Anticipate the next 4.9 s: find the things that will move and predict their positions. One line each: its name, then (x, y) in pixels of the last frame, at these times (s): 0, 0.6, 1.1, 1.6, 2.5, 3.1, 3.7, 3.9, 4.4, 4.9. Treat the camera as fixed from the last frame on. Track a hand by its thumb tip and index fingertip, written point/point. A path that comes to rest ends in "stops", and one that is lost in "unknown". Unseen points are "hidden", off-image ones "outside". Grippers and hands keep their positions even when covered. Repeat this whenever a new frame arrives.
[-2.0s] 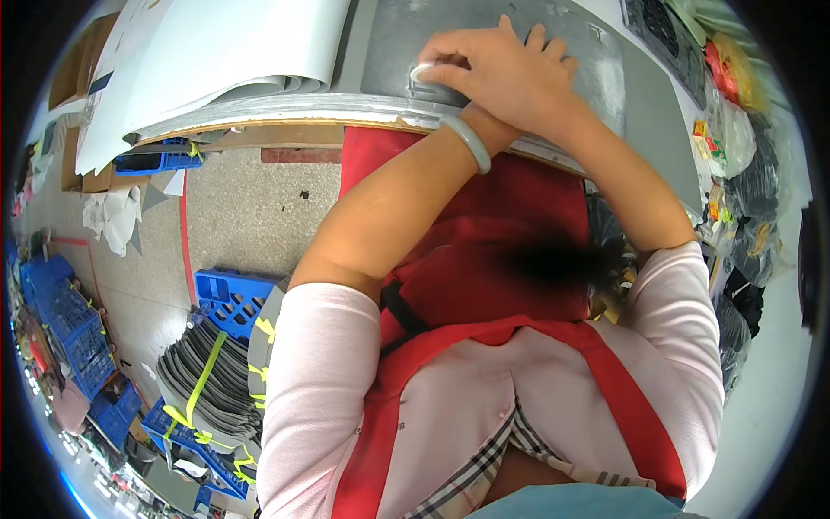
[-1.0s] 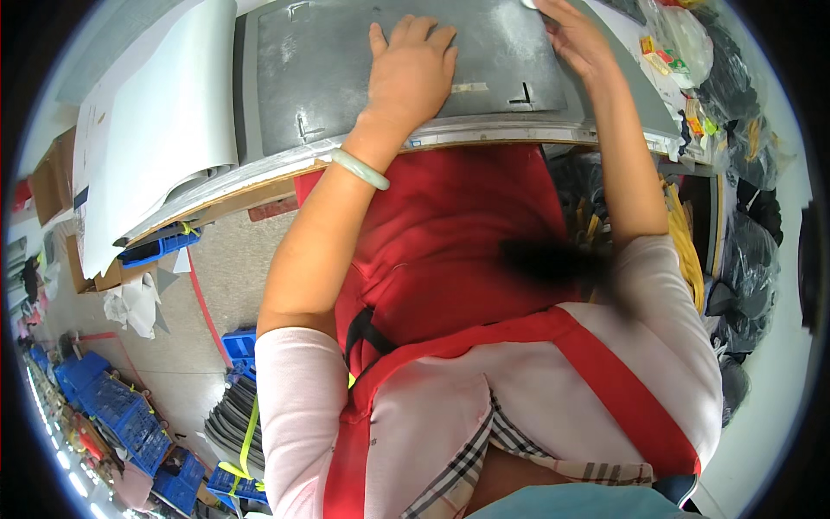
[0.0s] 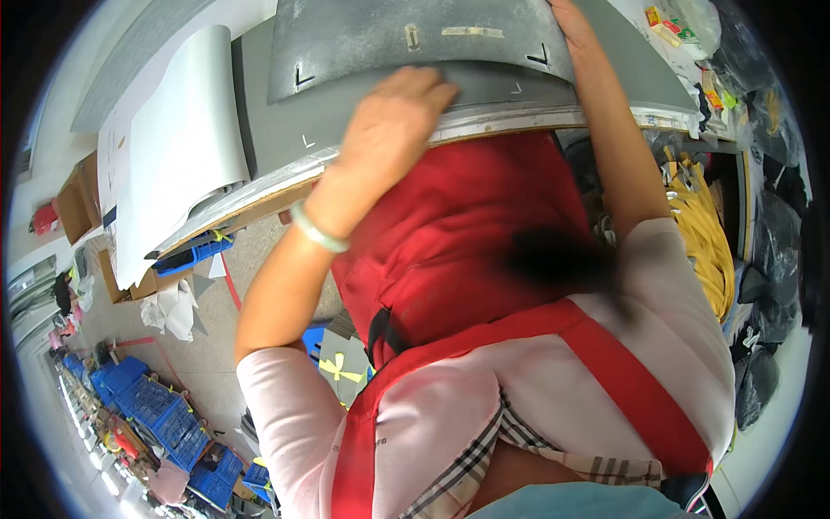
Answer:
white round tailor's chalk: hidden outside outside outside hidden hidden (505, 1) outside (527, 81) (527, 76)
dark gray slotted template: (409, 16) outside outside (380, 19) (395, 52) (390, 58) (402, 51) (402, 53) (390, 61) (390, 61)
gray sheet with white backing: (467, 86) (370, 63) (183, 120) (165, 153) (188, 133) stops
left hand: (429, 114)/(454, 87) (511, 0)/outside (86, 210)/(84, 212) (122, 250)/(119, 263) (329, 149)/(321, 135) (328, 150)/(318, 143) (413, 87)/(401, 79) (445, 49)/(435, 50) (444, 48)/(438, 24) (441, 49)/(433, 26)
right hand: outside outside outside outside outside/(507, 2) outside/(505, 4) outside/(513, 3) outside (528, 83)/(527, 77) (527, 73)/(530, 75)

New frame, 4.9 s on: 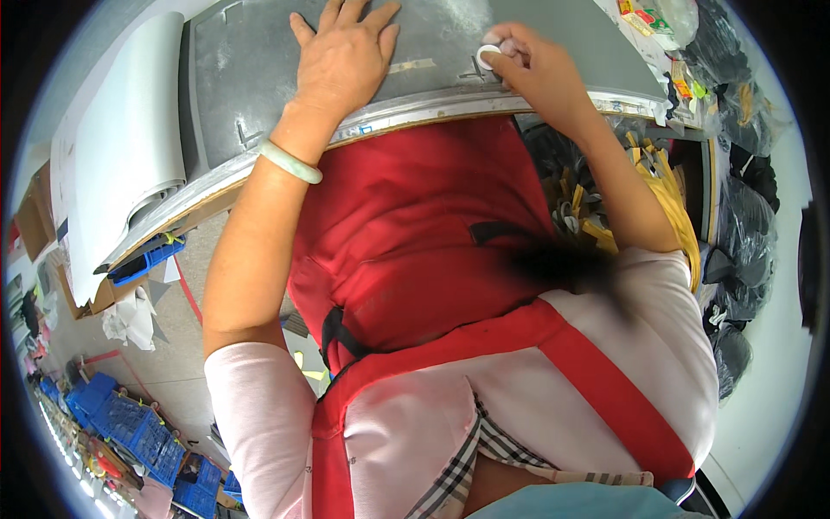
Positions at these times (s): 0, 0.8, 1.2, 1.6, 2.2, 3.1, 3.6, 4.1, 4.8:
white round tailor's chalk: (488, 57) outside outside outside outside hidden hidden (260, 118) (260, 125)
left hand: (393, 29)/(387, 5) (397, 36)/(393, 10) (396, 34)/(392, 9) (393, 34)/(389, 9) (404, 32)/(397, 7) (413, 29)/(397, 1) (413, 23)/outside (417, 31)/(407, 3) (403, 30)/(388, 13)
right hand: (488, 54)/(490, 56) outside outside outside outside outside outside (251, 113)/(262, 106) (257, 125)/(263, 111)

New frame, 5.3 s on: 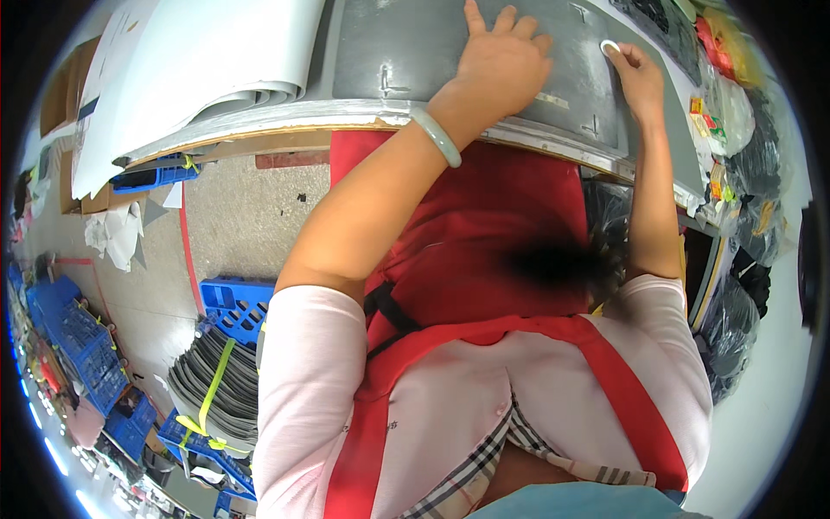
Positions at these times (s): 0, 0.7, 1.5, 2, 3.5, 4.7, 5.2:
white round tailor's chalk: (610, 48) (668, 44) hidden hidden hidden hidden (678, 105)
dark gray slotted template: (482, 42) (517, 17) (536, 32) (531, 40) (522, 43) (624, 52) (619, 72)
gray sheet with white backing: (622, 117) (622, 117) (506, 96) (501, 94) (504, 94) (389, 82) (374, 69)
left hand: (543, 63)/(536, 40) (536, 155)/(552, 137) (490, 104)/(489, 94) (458, 101)/(465, 85) (450, 94)/(453, 86) (645, 151)/(657, 140) (632, 93)/(633, 81)
right hand: (603, 44)/(606, 45) (671, 42)/(655, 24) (648, 48)/(628, 29) (642, 44)/(624, 29) (638, 45)/(625, 31) (693, 94)/(685, 79) (676, 105)/(669, 95)

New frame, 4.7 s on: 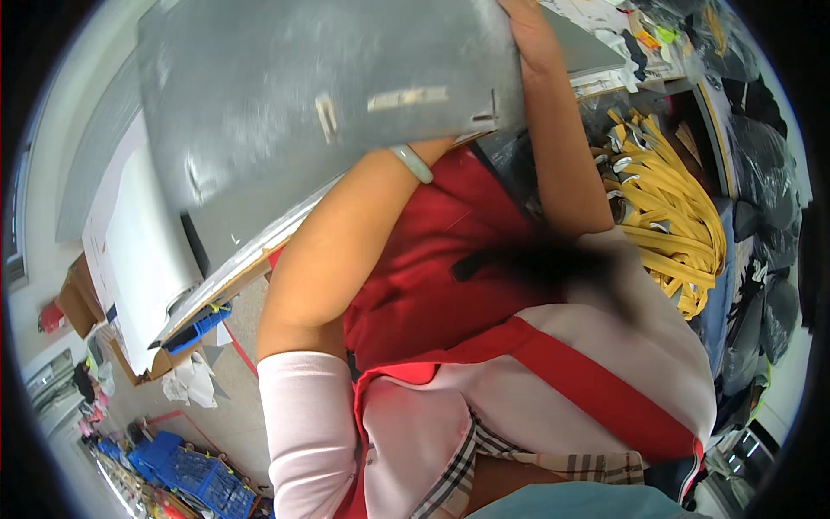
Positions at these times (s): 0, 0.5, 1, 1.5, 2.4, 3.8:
white round tailor's chalk: hidden (499, 0) (485, 6) (537, 8) (524, 11) hidden
dark gray slotted template: (324, 58) (363, 61) (366, 53) (402, 17) (404, 38) (308, 124)
gray sheet with white backing: (266, 208) (256, 202) (249, 190) (203, 126) (129, 245) (151, 240)
left hand: (496, 83)/(498, 60) (450, 37)/(443, 23) (371, 38)/(363, 31) (110, 150)/(120, 169) (150, 348)/(143, 359) (252, 242)/(241, 234)
right hand: outside (495, 3)/(483, 1) (483, 7)/(474, 6) (533, 14)/(518, 8) (527, 4)/(514, 6) (375, 24)/(391, 26)

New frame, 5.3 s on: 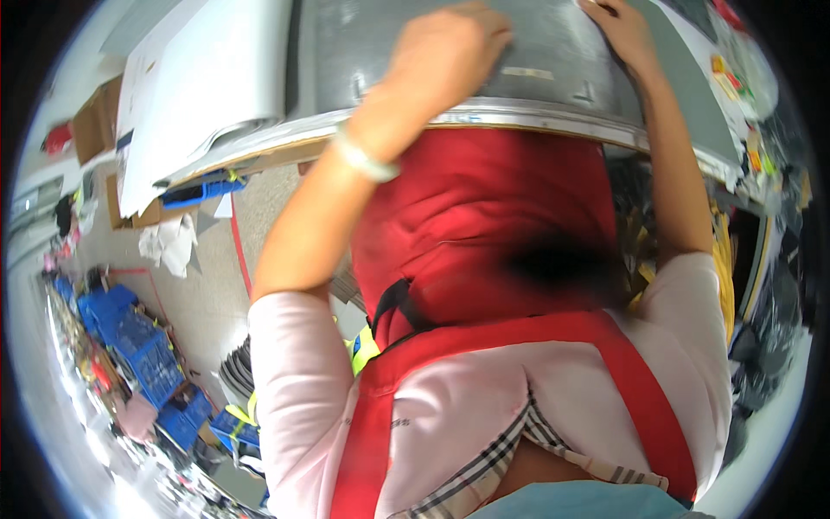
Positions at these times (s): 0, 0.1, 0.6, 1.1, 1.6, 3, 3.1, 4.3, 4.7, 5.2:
white round tailor's chalk: (582, 3) outside (587, 94) (589, 83) outside outside outside (375, 74) (370, 93) (376, 89)
left hand: (495, 44)/(493, 37) (508, 36)/(497, 36) (500, 34)/(503, 15) (500, 34)/(503, 15) (499, 40)/(504, 18) (511, 47)/(514, 22) (511, 47)/(515, 21) (516, 42)/(520, 21) (521, 50)/(514, 20) (523, 49)/(514, 22)
right hand: (582, 5)/(588, 10) (583, 5)/(587, 11) (586, 93)/(587, 89) (587, 82)/(592, 75) (576, 2)/(581, 13) outside outside (366, 64)/(378, 62) (379, 96)/(386, 86) (384, 86)/(390, 67)

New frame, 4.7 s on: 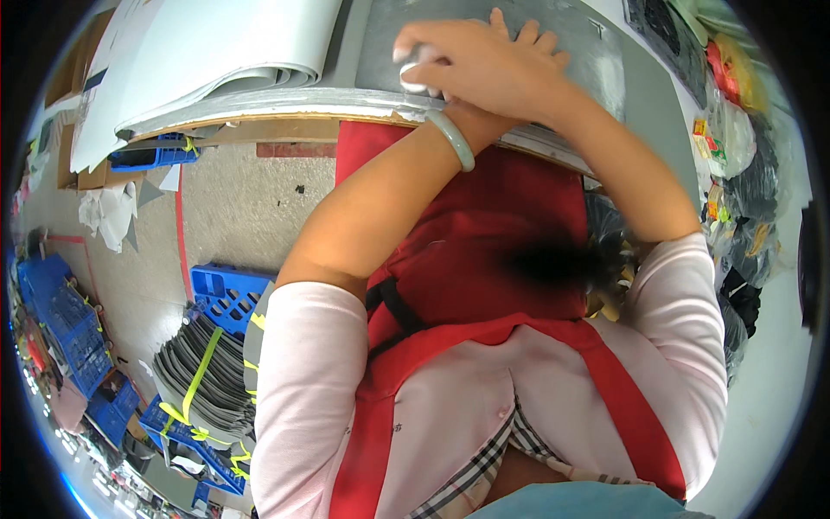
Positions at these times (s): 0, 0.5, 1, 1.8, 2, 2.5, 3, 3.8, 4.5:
white round tailor's chalk: (412, 78) (417, 76) (627, 62) (672, 74) (683, 78) (710, 90) (728, 131) (632, 66) hidden
dark gray slotted template: (493, 39) (493, 39) (493, 39) (545, 34) (544, 33) (614, 28) (613, 36) (518, 46) (507, 50)
gray sheet with white backing: (651, 110) (651, 110) (651, 110) (513, 90) (518, 91) (435, 60) outside outside outside
left hand: (557, 84)/(560, 56) (562, 85)/(561, 59) (553, 69)/(551, 54) (491, 109)/(492, 87) (491, 107)/(501, 94) (634, 104)/(644, 96) unknown
right hand: (423, 85)/(430, 76) (429, 76)/(437, 59) (625, 59)/(620, 59) (650, 52)/(637, 39) (653, 54)/(638, 40) (707, 94)/(696, 75) (726, 133)/(717, 115) (639, 67)/(633, 68) (615, 58)/(613, 67)

